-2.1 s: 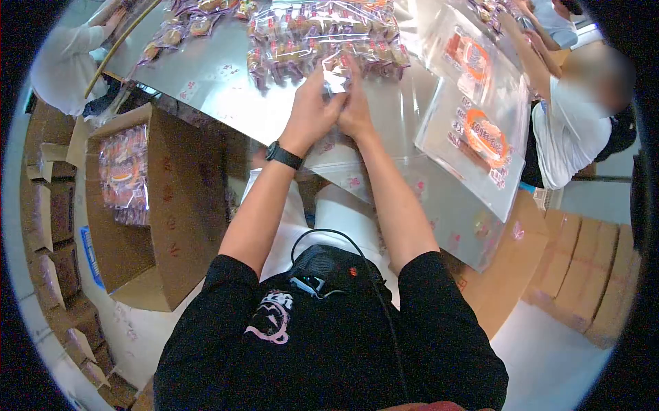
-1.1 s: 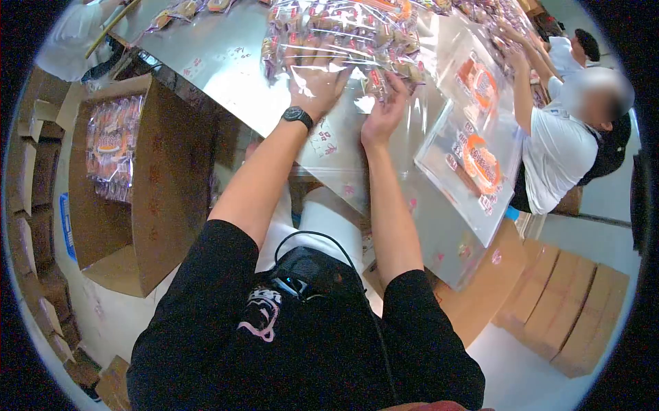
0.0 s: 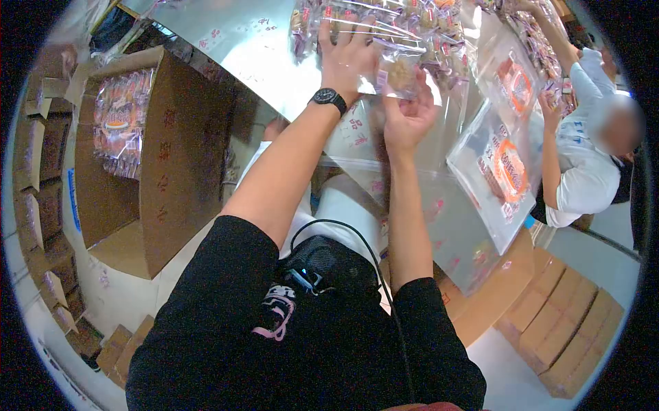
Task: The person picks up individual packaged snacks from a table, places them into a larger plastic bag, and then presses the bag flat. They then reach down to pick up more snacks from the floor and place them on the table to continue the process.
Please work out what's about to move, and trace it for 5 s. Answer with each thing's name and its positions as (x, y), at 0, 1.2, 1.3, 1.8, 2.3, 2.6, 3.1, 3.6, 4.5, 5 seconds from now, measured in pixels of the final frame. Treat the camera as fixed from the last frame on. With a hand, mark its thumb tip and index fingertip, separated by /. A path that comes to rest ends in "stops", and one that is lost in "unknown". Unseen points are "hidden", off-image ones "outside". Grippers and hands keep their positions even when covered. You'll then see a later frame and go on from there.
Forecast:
large clear plastic bag of snacks with orange label: (381, 33) (388, 46) (387, 47) (396, 46) (388, 49) (388, 43) (373, 20) (368, 13) outside (319, 2)
small wrapped cake with purple edges: (397, 73) (388, 93) (387, 94) (387, 92) (391, 108) (372, 128) (470, 225) (473, 213) stops
left hand: (373, 53)/(374, 46) (393, 51)/(388, 32) (392, 52)/(388, 34) (394, 57)/(389, 35) (387, 59)/(383, 39) (389, 59)/(383, 36) (386, 54)/(385, 35) (380, 54)/(385, 31) (375, 57)/(380, 33) (371, 59)/(376, 32)
right hand: (381, 86)/(427, 70) (406, 101)/(418, 75) (403, 102)/(418, 76) (395, 103)/(419, 78) (394, 129)/(408, 105) (379, 143)/(403, 105) (458, 216)/(484, 207) (486, 183)/(507, 165) outside outside

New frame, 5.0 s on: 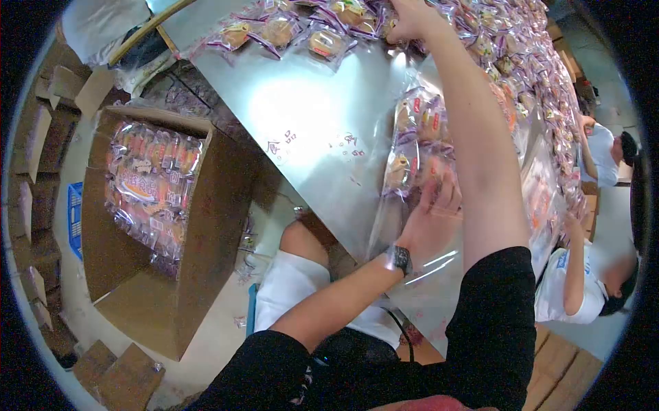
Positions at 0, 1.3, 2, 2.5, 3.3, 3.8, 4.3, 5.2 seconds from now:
large clear plastic bag of snacks with orange label: (424, 144) (502, 205) (507, 258) (507, 258) (507, 258) (477, 208) (461, 170) (461, 170)
small wrapped cake with purple edges: hidden hidden (404, 338) (423, 328) (448, 333) (433, 316) (413, 240) (402, 237)
small wrapped cake with purple edges: hidden (513, 340) (458, 349) (459, 330) (463, 300) (463, 300) (463, 300) (420, 249)
small wrapped cake with purple edges: hidden (530, 319) (458, 335) (478, 309) (479, 276) stops
left hand: (443, 205)/(457, 181) (461, 230)/(473, 202) (397, 330)/(392, 303) (409, 313)/(407, 295) (405, 312)/(420, 298) (424, 257)/(428, 255) (389, 277)/(389, 261) (315, 282)/(296, 265)
right hand: (391, 40)/outside (497, 317)/(528, 327) (437, 342)/(465, 322) (449, 315)/(486, 310) (427, 314)/(455, 301) (411, 305)/(439, 285) (379, 253)/(406, 224) (430, 240)/(432, 216)

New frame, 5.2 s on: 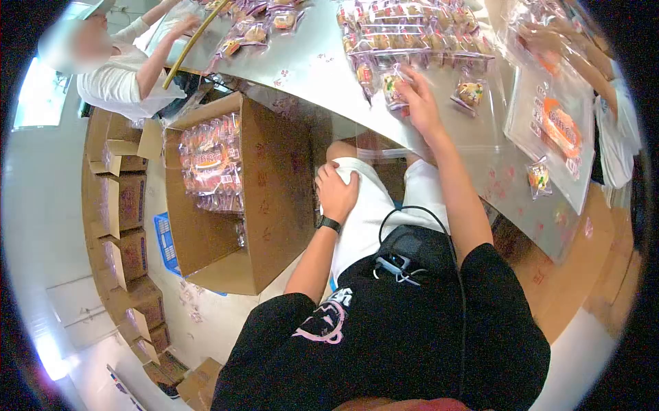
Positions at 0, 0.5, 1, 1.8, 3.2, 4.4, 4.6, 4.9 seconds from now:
small wrapped cake with purple edges: (394, 89) (384, 76) stops
small wrapped cake with purple edges: (468, 94) (468, 94) (468, 94) (454, 88) (413, 78) (423, 72) (418, 72) (412, 76)
left hand: (353, 174)/(334, 166) (363, 163)/(337, 156) (364, 159)/(334, 149) (361, 162)/(335, 156) stops
right hand: (398, 80)/(399, 70) (382, 87)/(394, 58) (379, 91)/(377, 73) (443, 97)/(457, 74) (413, 91)/(415, 68) (416, 79)/(423, 68) (413, 84)/(415, 64) (409, 90)/(406, 65)

